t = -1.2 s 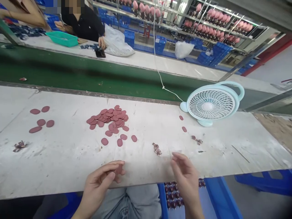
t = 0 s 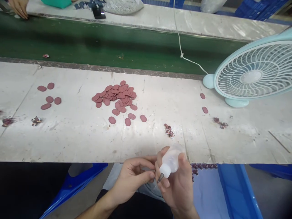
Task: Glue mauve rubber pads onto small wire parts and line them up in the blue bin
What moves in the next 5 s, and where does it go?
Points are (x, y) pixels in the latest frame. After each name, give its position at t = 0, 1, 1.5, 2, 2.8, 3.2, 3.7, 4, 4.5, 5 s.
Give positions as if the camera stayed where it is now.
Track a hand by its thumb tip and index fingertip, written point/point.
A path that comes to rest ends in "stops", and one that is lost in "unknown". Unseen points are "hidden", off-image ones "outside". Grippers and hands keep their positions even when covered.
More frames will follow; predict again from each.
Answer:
clear plastic glue bottle: (171, 161) (187, 174) (197, 182) (194, 182) (205, 138) stops
mauve oval rubber pad: (154, 162) (156, 167) (155, 167) (156, 166) (144, 159) (143, 160) (148, 165) (148, 164) (150, 164) (155, 163)
small wire part: (170, 133) (170, 133) (170, 133) (170, 133) (171, 135) (171, 147) (152, 164) (152, 164) (152, 163) (158, 161)
left hand: (156, 173)/(156, 173) (154, 166)/(156, 160) (153, 165)/(155, 160) (153, 165)/(156, 160) (139, 157)/(143, 152) (140, 159)/(142, 154) (144, 166)/(145, 159) (146, 168)/(143, 167) (147, 165)/(147, 169) (150, 165)/(151, 166)

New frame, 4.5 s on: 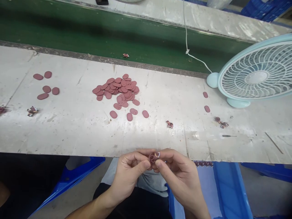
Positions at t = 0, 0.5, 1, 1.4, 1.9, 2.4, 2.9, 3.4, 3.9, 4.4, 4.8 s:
clear plastic glue bottle: (208, 136) (208, 136) (208, 136) (208, 136) (208, 136) (208, 136) (207, 136) (207, 137) (206, 137) (208, 139) (193, 150)
mauve oval rubber pad: (152, 159) (158, 158) (202, 169) (204, 184) (195, 178) (198, 174) hidden hidden hidden hidden hidden
small wire part: (155, 158) (161, 157) (207, 170) (204, 184) (195, 178) (198, 174) hidden hidden hidden hidden hidden
mauve oval rubber pad: (146, 114) (146, 114) (147, 115) (148, 116) (142, 128) (133, 145) (136, 143) (133, 142) (135, 140) (147, 150) (149, 157)
small wire part: (126, 55) (126, 55) (126, 55) (126, 55) (126, 55) (126, 55) (172, 54) (170, 69) (169, 118) stops
left hand: (151, 160)/(150, 164) (153, 161)/(154, 161) (150, 119)/(147, 117) (154, 116)/(149, 114) unknown
right hand: (157, 162)/(154, 158) (163, 160)/(162, 155) (211, 174)/(210, 170) (206, 182)/(206, 183) (193, 177)/(194, 176) (210, 176)/(209, 174) (164, 61)/(165, 56) (165, 73)/(167, 71) (212, 138)/(195, 136) (218, 138)/(207, 133) (203, 148)/(185, 143)

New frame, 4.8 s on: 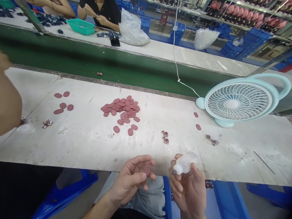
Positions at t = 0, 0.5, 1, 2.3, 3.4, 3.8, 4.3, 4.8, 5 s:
clear plastic glue bottle: (185, 164) (192, 180) (187, 181) hidden (200, 148) stops
mauve oval rubber pad: (146, 170) (152, 169) (153, 171) (152, 171) (137, 150) (137, 151) (135, 150) (146, 170) (147, 170)
small wire part: (99, 74) (99, 74) (99, 74) (99, 74) (99, 74) (141, 77) (146, 142) (150, 169) (150, 170)
left hand: (148, 175)/(150, 159) (152, 171)/(154, 164) (151, 171)/(156, 164) (152, 171)/(154, 164) (136, 150)/(139, 146) (135, 151)/(138, 145) (134, 153)/(135, 146) (140, 172)/(143, 164) (142, 172)/(144, 166)
right hand: (191, 162)/(177, 157) (185, 175)/(181, 165) (173, 175)/(177, 166) unknown

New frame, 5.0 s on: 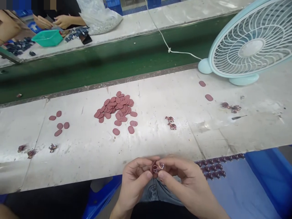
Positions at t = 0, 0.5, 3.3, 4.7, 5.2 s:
clear plastic glue bottle: (215, 123) (215, 123) (215, 123) (203, 178) (211, 169)
mauve oval rubber pad: (131, 130) (131, 130) (136, 165) (164, 167) (164, 166)
left hand: (151, 172)/(150, 164) (156, 172)/(156, 177) (134, 162)/(134, 158) (162, 168)/(164, 158) (161, 167)/(163, 158)
right hand: (158, 170)/(152, 163) (161, 171)/(153, 163) (265, 163)/(244, 162) (197, 176)/(195, 160) unknown

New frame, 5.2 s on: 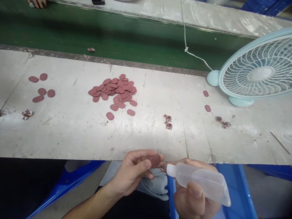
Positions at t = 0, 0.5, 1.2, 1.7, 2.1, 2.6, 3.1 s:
clear plastic glue bottle: (204, 172) (211, 166) (207, 131) stops
mauve oval rubber pad: (155, 160) (154, 160) (136, 140) (129, 136) (127, 133) (137, 146) (140, 148)
small wire part: (91, 50) (91, 50) (91, 50) (109, 40) (78, 63) (133, 136) (143, 145)
left hand: (152, 160)/(156, 153) (152, 160)/(156, 152) (133, 140)/(138, 134) (123, 136)/(130, 131) (123, 134)/(128, 128) (132, 150)/(135, 139) (135, 153)/(135, 147)

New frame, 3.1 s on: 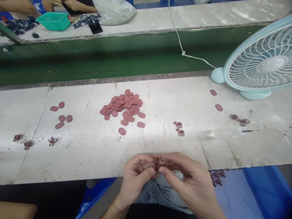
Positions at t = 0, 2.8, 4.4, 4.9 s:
clear plastic glue bottle: (224, 134) (224, 134) (220, 188) (223, 191)
mauve oval rubber pad: (141, 125) hidden (174, 174) (175, 174)
right hand: (160, 169)/(157, 158) (254, 175)/(255, 176) (203, 178)/(204, 167) unknown

